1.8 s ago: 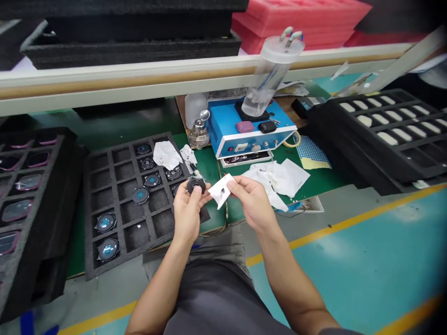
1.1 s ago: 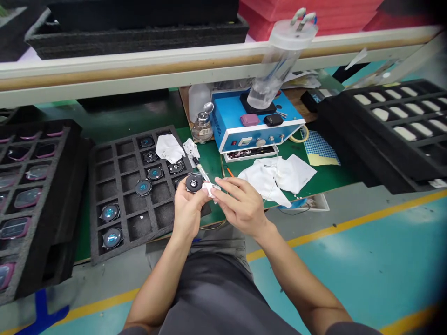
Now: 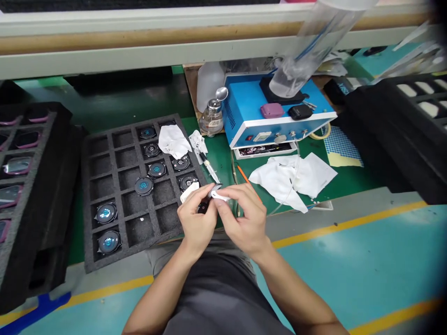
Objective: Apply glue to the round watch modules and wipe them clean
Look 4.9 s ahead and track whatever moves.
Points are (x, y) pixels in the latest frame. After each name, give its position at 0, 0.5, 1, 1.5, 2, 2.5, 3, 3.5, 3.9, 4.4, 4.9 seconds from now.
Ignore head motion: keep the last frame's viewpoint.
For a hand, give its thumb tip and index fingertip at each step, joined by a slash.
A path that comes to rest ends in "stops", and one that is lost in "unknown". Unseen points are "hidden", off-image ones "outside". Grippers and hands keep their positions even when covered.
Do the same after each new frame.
round black watch module: (208, 198) (214, 195) (215, 193) (211, 200) (212, 195) (207, 193) (203, 190) (201, 192) (197, 193) (194, 189) (197, 191)
small folded white wipe: (219, 195) (249, 180) (225, 186) (218, 194) (220, 191) (212, 189) (210, 187) (208, 188) (211, 192) (230, 184) (216, 188)
left hand: (214, 197)/(217, 185) (218, 197)/(217, 187) (219, 197)/(218, 187) (219, 198)/(221, 188) (222, 197)/(220, 186) (217, 195)/(212, 184) (212, 194)/(205, 183) (209, 196)/(201, 194) (204, 195)/(192, 196) (197, 192)/(192, 188) (202, 194)/(193, 189)
right hand: (222, 199)/(219, 197) (244, 180)/(242, 180) (232, 186)/(222, 187) (224, 196)/(212, 199) (225, 192)/(216, 192) (219, 190)/(210, 189) (215, 189)/(209, 187) (213, 190)/(208, 188) (216, 190)/(211, 190) (230, 186)/(229, 177) (211, 191)/(212, 189)

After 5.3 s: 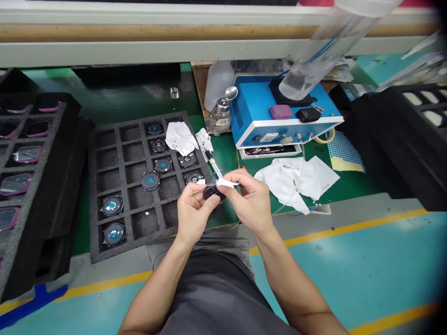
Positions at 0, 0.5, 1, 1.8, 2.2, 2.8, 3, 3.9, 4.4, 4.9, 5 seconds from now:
round black watch module: (213, 193) (206, 191) (210, 191) (180, 195) (179, 194) (176, 190) (177, 192) (181, 200) (189, 192) (187, 196) (187, 197)
small folded white wipe: (226, 182) (240, 174) (241, 177) (182, 101) (172, 112) stops
crumpled white cloth: (181, 138) (181, 138) (181, 138) (181, 138) (181, 138) (181, 138) (178, 139) (191, 187) (216, 180) (196, 182) (196, 183)
left hand: (219, 195)/(205, 191) (210, 193)/(204, 187) (216, 194)/(205, 187) (186, 201)/(175, 192) (184, 200)/(174, 192) (179, 196)/(168, 188) (180, 196)/(169, 188) (193, 200)/(190, 188) (193, 200)/(190, 186) stops
right hand: (219, 183)/(219, 187) (238, 174)/(239, 170) (240, 180)/(240, 173) (196, 102)/(196, 103) (189, 95)/(187, 95) (194, 127)/(188, 119) (181, 129)/(176, 122) (176, 194)/(176, 192) (208, 175)/(208, 173) (195, 191)/(184, 196) (196, 190)/(184, 194)

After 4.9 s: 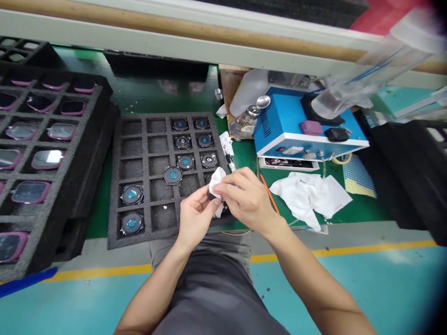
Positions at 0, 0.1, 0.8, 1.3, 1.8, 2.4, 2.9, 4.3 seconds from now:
round black watch module: (214, 194) (213, 195) (207, 186) (212, 189) (208, 191) (205, 191) (208, 187) (220, 196)
crumpled white cloth: (217, 181) (217, 182) (240, 189) (240, 187) (218, 185) (218, 184) (222, 195) (229, 191)
left hand: (225, 199)/(221, 184) (223, 198)/(219, 183) (212, 192)/(205, 179) (215, 195)/(211, 185) (216, 197)/(209, 185) (212, 195)/(205, 186) (213, 192)/(206, 182) (229, 205)/(223, 184)
right hand: (223, 189)/(212, 193) (224, 189)/(212, 191) (257, 179)/(251, 182) (247, 177)/(244, 177) (220, 189)/(214, 189) (217, 192)/(210, 191) (229, 189)/(226, 187) (228, 192)/(224, 192)

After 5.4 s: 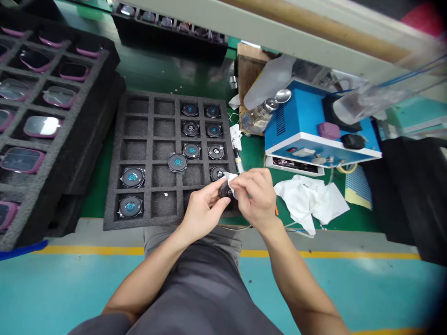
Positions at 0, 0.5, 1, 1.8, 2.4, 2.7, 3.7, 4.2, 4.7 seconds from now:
round black watch module: (227, 191) (226, 190) (228, 194) (227, 193) (227, 193) (228, 189) (229, 183) (226, 174) (230, 169)
crumpled white cloth: (233, 181) (232, 182) (229, 180) (227, 182) (226, 181) (240, 178) (234, 159) (273, 174) (267, 183)
left hand: (231, 200)/(230, 177) (232, 200)/(231, 177) (233, 201)/(236, 181) (233, 200)/(237, 187) (235, 202)/(236, 184) (236, 197)/(231, 178) (235, 190)/(229, 172) (235, 189)/(222, 166) (242, 176)/(228, 160)
right hand: (234, 183)/(230, 187) (234, 186)/(231, 186) (234, 184)/(228, 188) (234, 190)/(226, 194) (232, 187)/(224, 190) (253, 180)/(249, 181) (249, 158)/(244, 161) (299, 160)/(293, 160) (374, 209)/(346, 201)

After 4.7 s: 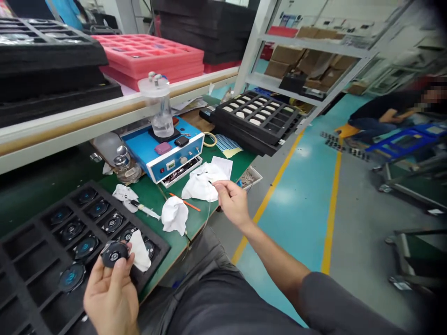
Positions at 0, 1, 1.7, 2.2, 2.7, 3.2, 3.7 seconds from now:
round black watch module: (115, 254) (126, 280) hidden hidden hidden hidden hidden
stacked black foam trays with white parts: (257, 115) (257, 115) (257, 115) (267, 105) (278, 91) (290, 75) (289, 72)
black foam grid tray: hidden hidden hidden hidden (269, 129) (265, 116) (265, 116)
left hand: (127, 250)/(113, 246) (144, 282)/(119, 269) unknown
right hand: (214, 186)/(209, 188) (196, 218)/(195, 212) (299, 142)/(299, 141) (291, 106)/(287, 115) (315, 108)/(301, 115) (284, 117)/(279, 122) (281, 112)/(276, 115)

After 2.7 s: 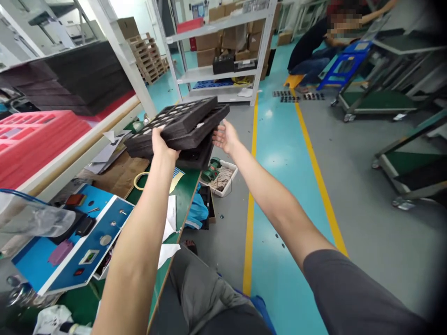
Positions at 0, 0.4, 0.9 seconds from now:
stacked black foam trays with white parts: (176, 125) (175, 108) (171, 107)
black foam grid tray: (196, 154) (189, 141) (189, 141)
left hand: (163, 126)/(166, 128) (150, 113)/(156, 116) (142, 117)/(147, 117)
right hand: (222, 120)/(215, 129) (206, 134)/(206, 138) (199, 132)/(199, 135)

